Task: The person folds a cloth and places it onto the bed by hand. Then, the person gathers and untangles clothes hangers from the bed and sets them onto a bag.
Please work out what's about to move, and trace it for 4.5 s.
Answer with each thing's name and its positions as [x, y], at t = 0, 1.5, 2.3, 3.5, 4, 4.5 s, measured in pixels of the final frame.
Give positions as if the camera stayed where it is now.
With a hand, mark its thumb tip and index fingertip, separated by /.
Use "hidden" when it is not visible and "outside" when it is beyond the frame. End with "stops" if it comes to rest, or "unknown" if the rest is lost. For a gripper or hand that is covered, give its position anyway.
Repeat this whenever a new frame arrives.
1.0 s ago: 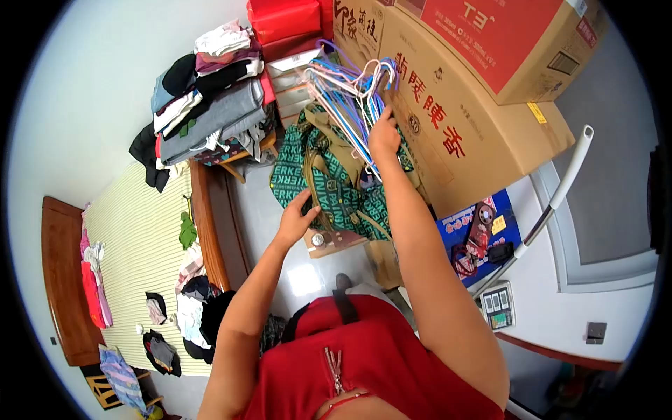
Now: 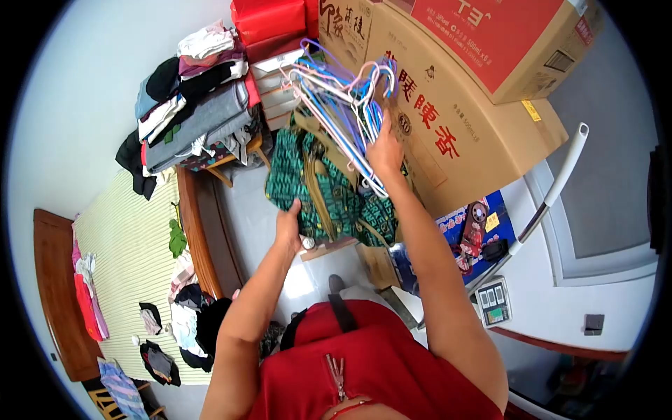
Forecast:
bunch of plastic clothes hangers: [344, 105] [351, 118] [349, 121] [338, 125] [342, 140] [342, 140]
green patterned duffel bag: [320, 189] [313, 181] [302, 182] stops
left hand: [297, 199]/[299, 196] [288, 194]/[301, 195] [259, 257]/[266, 256] [259, 291]/[264, 290] [258, 312]/[262, 311] [270, 368]/[274, 366]
right hand: [375, 145]/[391, 112] [371, 171]/[396, 141] [370, 171]/[388, 155] [362, 181]/[390, 152] [323, 226]/[324, 202] [281, 322]/[267, 317]

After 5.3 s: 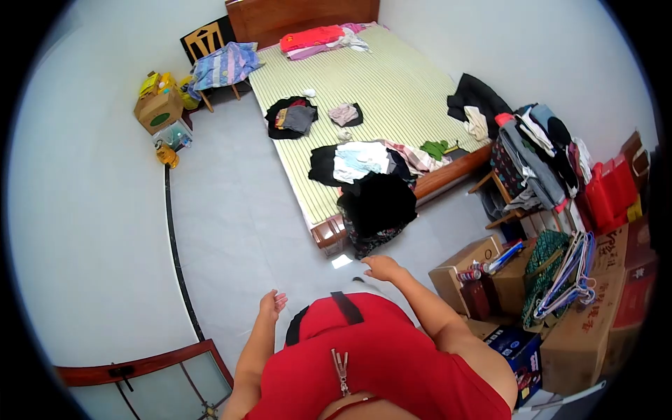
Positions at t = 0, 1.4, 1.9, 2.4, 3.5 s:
left hand: [274, 289]/[277, 290] [162, 201]/[165, 203] [184, 127]/[186, 131] [182, 118]/[183, 122] [229, 52]/[230, 55]
right hand: [366, 273]/[363, 261] [253, 162]/[259, 163] [260, 144]/[267, 145] [235, 79]/[239, 79] [261, 56]/[264, 58]

